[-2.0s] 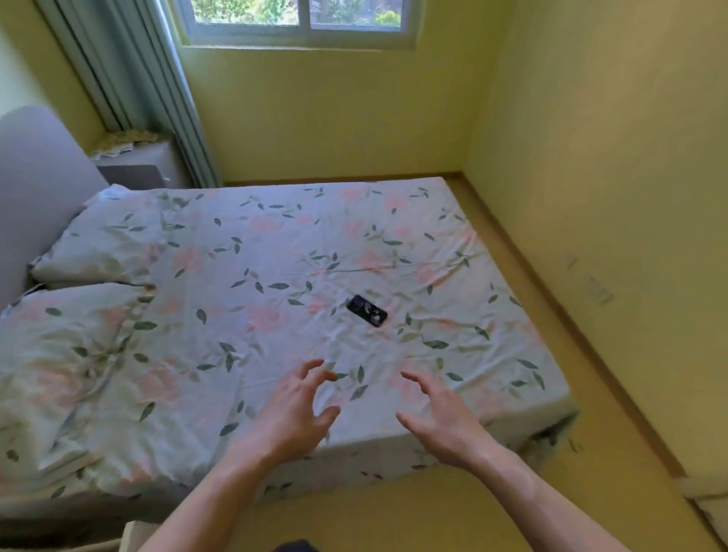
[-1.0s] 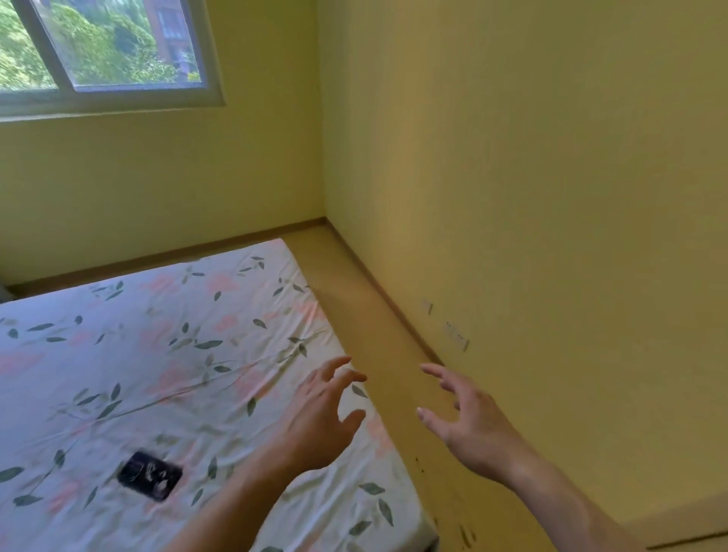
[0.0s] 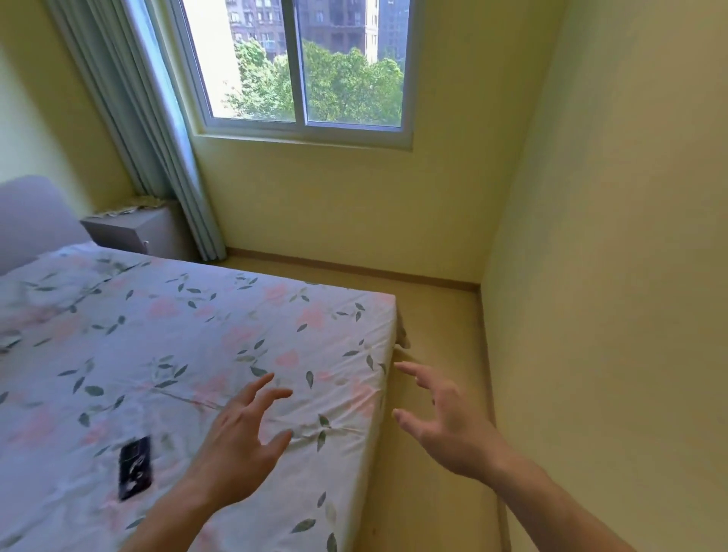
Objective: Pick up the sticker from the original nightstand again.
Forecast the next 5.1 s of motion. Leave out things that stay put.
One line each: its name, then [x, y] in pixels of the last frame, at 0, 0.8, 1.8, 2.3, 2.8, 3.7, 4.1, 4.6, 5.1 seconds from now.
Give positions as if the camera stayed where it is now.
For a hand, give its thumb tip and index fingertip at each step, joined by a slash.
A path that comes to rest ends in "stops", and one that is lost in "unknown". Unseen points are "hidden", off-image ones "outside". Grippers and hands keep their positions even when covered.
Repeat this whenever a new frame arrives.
left hand: [293, 435]/[293, 399] [393, 220]/[387, 206] [391, 158]/[385, 152] [341, 155]/[329, 149] [279, 144]/[266, 137] [178, 143]/[166, 139] [145, 148]/[135, 146] [122, 159]/[114, 160] [107, 186]/[101, 186]
right hand: [392, 415]/[396, 364] [434, 206]/[428, 188] [412, 149]/[405, 141] [358, 139]/[348, 133] [294, 134]/[284, 129] [188, 134]/[178, 131] [162, 139]/[155, 138] [138, 156]/[134, 156] [128, 173]/[131, 177]

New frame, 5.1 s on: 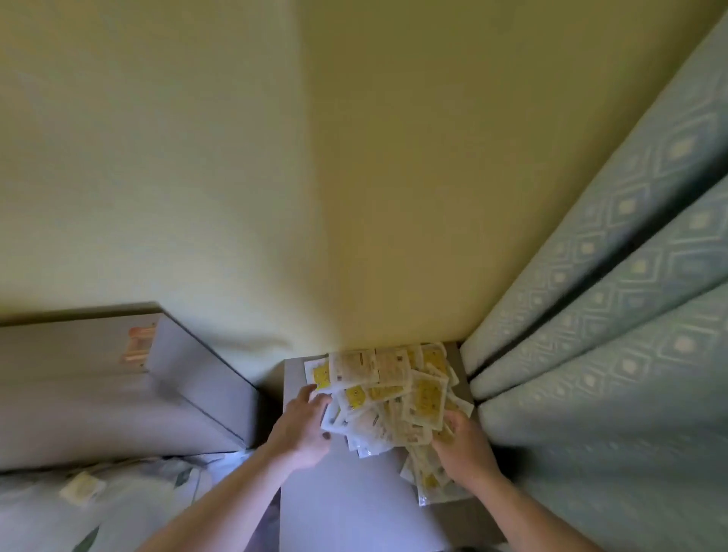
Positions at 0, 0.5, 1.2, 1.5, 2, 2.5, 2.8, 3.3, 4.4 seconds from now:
sticker packet with printed white back: [353, 368] [353, 368] [354, 373] [344, 384] [331, 410] [349, 454] [364, 442] [362, 442] outside
yellow sticker packet: [320, 374] [320, 374] [321, 404] [322, 419] [324, 446] [336, 482] [349, 477] [351, 479] outside
yellow sticker packet: [427, 399] [427, 396] [424, 392] [426, 397] [451, 443] [420, 430] [453, 471] [450, 472] outside
left hand: [328, 432]/[331, 396] [344, 411]/[343, 377] [352, 381]/[329, 363] [338, 390]/[321, 374] [328, 423]/[321, 422] [345, 451]/[331, 455] [360, 441]/[350, 443] [357, 440]/[344, 453] outside
right hand: [425, 434]/[430, 426] [417, 407]/[435, 407] [417, 402]/[424, 414] [426, 414]/[425, 415] [468, 448]/[461, 449] [437, 436]/[436, 432] [469, 479]/[470, 472] [466, 481]/[466, 474] outside

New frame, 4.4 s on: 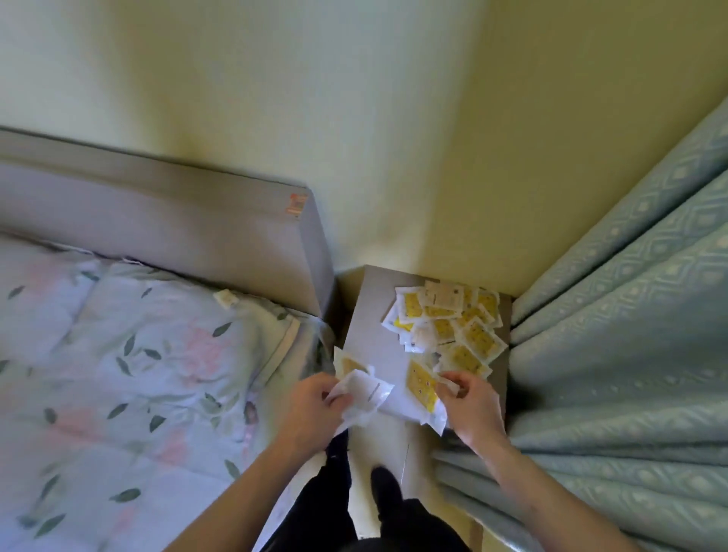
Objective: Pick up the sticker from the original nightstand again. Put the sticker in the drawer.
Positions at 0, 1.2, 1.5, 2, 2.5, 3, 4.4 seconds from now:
yellow sticker packet: [423, 387] outside hidden hidden hidden hidden hidden

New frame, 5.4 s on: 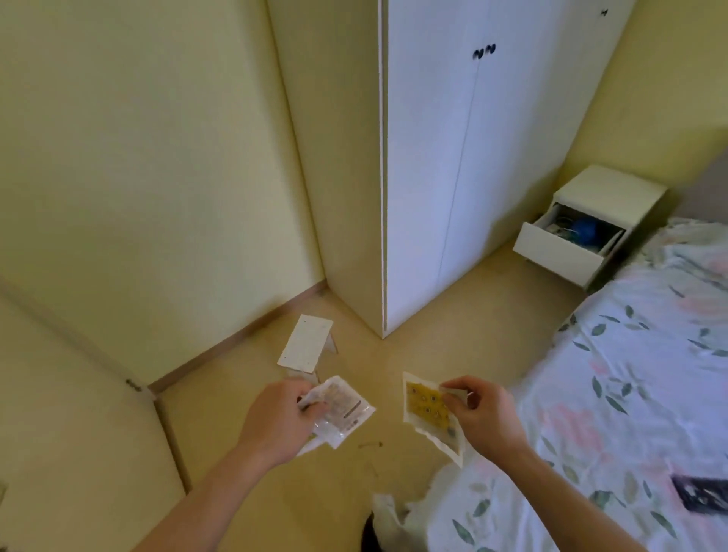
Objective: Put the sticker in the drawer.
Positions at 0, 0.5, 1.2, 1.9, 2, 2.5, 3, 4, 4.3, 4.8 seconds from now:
sticker packet with printed white back: [338, 410] [382, 270] [468, 200] [546, 162] [554, 162] [579, 152] [594, 152] [596, 176] [585, 164] [596, 158]
yellow sticker packet: [311, 445] [360, 289] [445, 203] [525, 164] [532, 163] [559, 150] [578, 151] [581, 171] [574, 165] [593, 162]
yellow sticker packet: [429, 407] [446, 285] [513, 214] [588, 170] [596, 169] [615, 166] [616, 163] [636, 183] [623, 180] hidden
left hand: [324, 401]/[309, 417] [376, 266]/[363, 267] [467, 191]/[457, 192] [545, 156]/[538, 157] [554, 155]/[548, 156] [580, 146]/[572, 147] [594, 150]/[588, 149] [596, 174]/[588, 176] [582, 164]/[576, 165] [594, 156]/[592, 160]
right hand: [446, 396]/[441, 391] [458, 280]/[455, 275] [523, 212]/[525, 208] [599, 170]/[597, 165] [607, 168]/[606, 164] [624, 165]/[623, 161] [626, 163]/[622, 161] [643, 184]/[641, 182] [634, 179]/[629, 179] [609, 166]/[605, 176]

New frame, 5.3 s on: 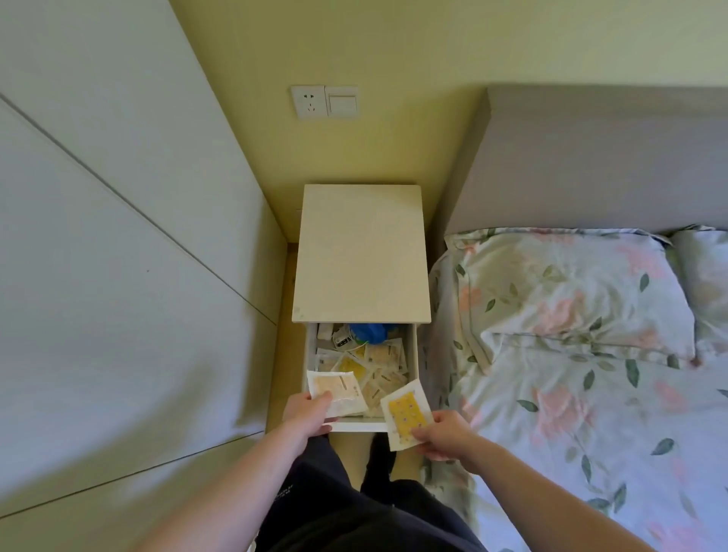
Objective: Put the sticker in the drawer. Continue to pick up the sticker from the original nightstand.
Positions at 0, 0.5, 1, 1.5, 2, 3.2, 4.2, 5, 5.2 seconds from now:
sticker packet with printed white back: [337, 393] [364, 377] hidden hidden hidden hidden hidden hidden hidden
yellow sticker packet: [406, 414] [412, 404] [372, 384] hidden hidden hidden hidden hidden hidden
left hand: [331, 394]/[330, 396] [344, 408]/[335, 405] [331, 400]/[336, 390] [404, 418]/[414, 401] outside unknown
right hand: [412, 432]/[415, 430] [418, 418]/[419, 417] [402, 414]/[419, 400] [453, 475]/[488, 453] outside unknown

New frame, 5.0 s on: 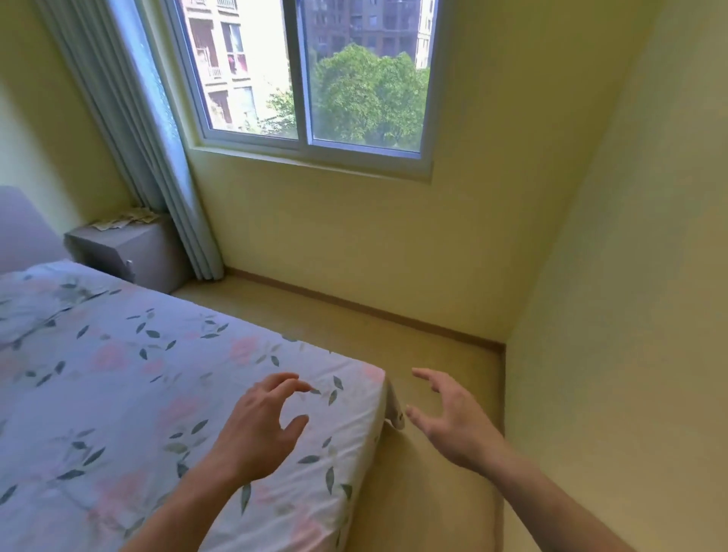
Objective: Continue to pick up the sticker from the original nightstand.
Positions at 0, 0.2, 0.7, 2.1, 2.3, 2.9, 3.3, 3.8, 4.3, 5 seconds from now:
left hand: [308, 412]/[310, 386] [300, 365]/[298, 345] [366, 245]/[363, 235] [243, 172]/[233, 168] [225, 162]/[216, 159] [157, 161]/[148, 158] [117, 169]/[110, 167] [105, 179]/[101, 180] [98, 199]/[93, 203] [108, 217]/[104, 225]
right hand: [402, 402]/[409, 362] [378, 336]/[379, 306] [411, 236]/[411, 222] [268, 159]/[259, 154] [247, 156]/[240, 151] [176, 150]/[167, 148] [143, 159]/[136, 158] [131, 170]/[130, 170] [132, 185]/[129, 181] [136, 211]/[150, 213]

